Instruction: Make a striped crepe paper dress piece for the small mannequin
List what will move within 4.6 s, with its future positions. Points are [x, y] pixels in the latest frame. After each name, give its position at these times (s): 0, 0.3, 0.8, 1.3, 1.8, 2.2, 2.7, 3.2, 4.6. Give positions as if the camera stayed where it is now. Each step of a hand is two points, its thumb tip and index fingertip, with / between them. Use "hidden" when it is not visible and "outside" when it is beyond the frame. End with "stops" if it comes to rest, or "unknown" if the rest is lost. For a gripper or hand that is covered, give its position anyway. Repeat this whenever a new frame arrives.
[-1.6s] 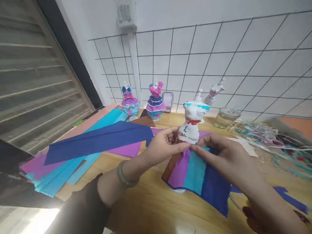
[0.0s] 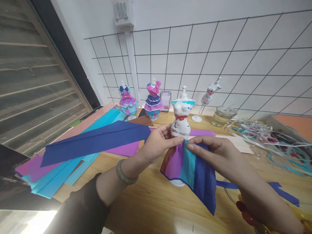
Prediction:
striped crepe paper skirt: [189, 169] [189, 169] [191, 170] [190, 170] [190, 171] [191, 176] [192, 177] [196, 178] [197, 177]
right hand: [187, 148]/[183, 145] [188, 145]/[187, 144] [187, 145]/[188, 145] [187, 143]/[187, 144] [188, 146]/[189, 145] [190, 151]/[188, 148] [189, 150]/[191, 146] [190, 149]/[193, 146] [192, 150]/[192, 131]

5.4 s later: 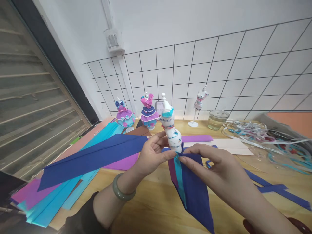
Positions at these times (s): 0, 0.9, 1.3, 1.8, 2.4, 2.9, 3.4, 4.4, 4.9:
left hand: [176, 154]/[173, 130] [178, 157]/[172, 131] [179, 156]/[174, 131] [178, 155]/[176, 134] stops

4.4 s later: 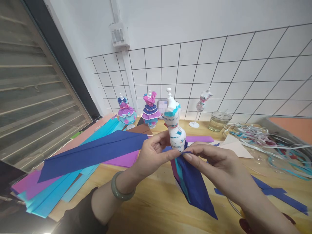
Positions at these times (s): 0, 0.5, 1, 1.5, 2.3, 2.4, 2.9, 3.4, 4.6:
small white mannequin: [175, 130] [176, 131] [174, 130] [174, 131] [174, 132] [174, 132] [170, 130] [162, 127] [162, 137]
striped crepe paper skirt: [190, 181] [191, 182] [193, 181] [193, 181] [195, 180] [195, 181] [188, 174] [176, 167] [163, 167]
left hand: [181, 154]/[180, 132] [183, 157]/[181, 133] [182, 155]/[181, 135] [180, 154]/[181, 133] [181, 153]/[181, 136] [180, 153]/[180, 136] [178, 146]/[177, 134] [173, 140]/[169, 132] [168, 147]/[168, 142]
right hand: [185, 155]/[181, 158] [184, 154]/[186, 156] [186, 154]/[185, 155] [186, 153]/[186, 159] [183, 151]/[194, 155] [183, 151]/[192, 154] [186, 147]/[189, 151] [182, 151]/[183, 156] [171, 189]/[164, 179]

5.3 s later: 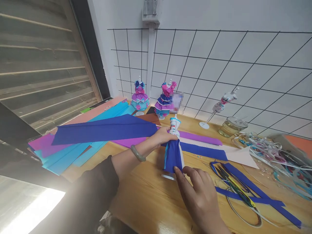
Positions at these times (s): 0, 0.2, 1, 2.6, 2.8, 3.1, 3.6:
small white mannequin: [174, 128] [175, 128] [187, 131] hidden [226, 144] [239, 144] [235, 143]
striped crepe paper skirt: [173, 156] [173, 157] [178, 166] hidden [219, 172] [213, 167] [210, 165]
left hand: [179, 139]/[179, 135] [179, 140]/[179, 135] [191, 145]/[191, 137] [231, 198]/[223, 162] [229, 206]/[223, 175] [199, 177]/[213, 166] [197, 169]/[203, 162]
right hand: [183, 179]/[176, 168] [182, 177]/[177, 166] [195, 167]/[193, 160] unknown

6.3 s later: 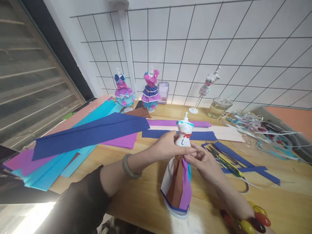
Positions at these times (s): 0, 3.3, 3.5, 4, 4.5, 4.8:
small white mannequin: [184, 136] [233, 125] [237, 125] [238, 125] [238, 124] [235, 125]
striped crepe paper skirt: [177, 182] [222, 152] [219, 150] [211, 147] [205, 143] [202, 142]
left hand: [196, 151]/[186, 142] [195, 161]/[196, 159] [194, 156]/[191, 157] [194, 150]/[185, 147] [192, 149]/[185, 147] [190, 150]/[184, 143]
right hand: [184, 156]/[183, 140] [233, 135]/[225, 131] [234, 135]/[229, 130] [233, 133]/[229, 129] [229, 133]/[225, 129] [228, 133]/[223, 128]

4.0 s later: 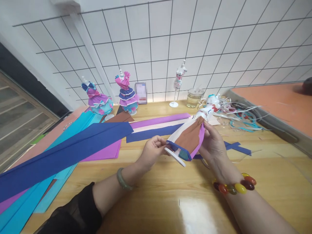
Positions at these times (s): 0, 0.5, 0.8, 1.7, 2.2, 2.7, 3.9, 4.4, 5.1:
small white mannequin: [206, 112] [206, 112] [204, 112] [208, 114] [213, 115] [205, 117] [204, 115] [200, 114] [166, 134]
striped crepe paper skirt: [188, 138] [182, 135] [180, 135] [182, 131] [182, 129] [175, 133] [176, 134] [181, 137] [172, 167]
left hand: [173, 146]/[166, 144] [172, 144]/[166, 144] [171, 145]/[166, 139] [168, 141]/[162, 137] [171, 142]/[160, 137] [181, 158]/[180, 153] [166, 137]/[165, 134] [153, 126]/[158, 130] [169, 141]/[168, 148]
right hand: [203, 121]/[200, 118] [200, 121]/[197, 118] [199, 121]/[196, 118] [202, 120]/[199, 118] [201, 122]/[201, 119] [195, 125]/[195, 119] [194, 124]/[194, 118] [194, 124]/[193, 119] [171, 141]/[167, 132]

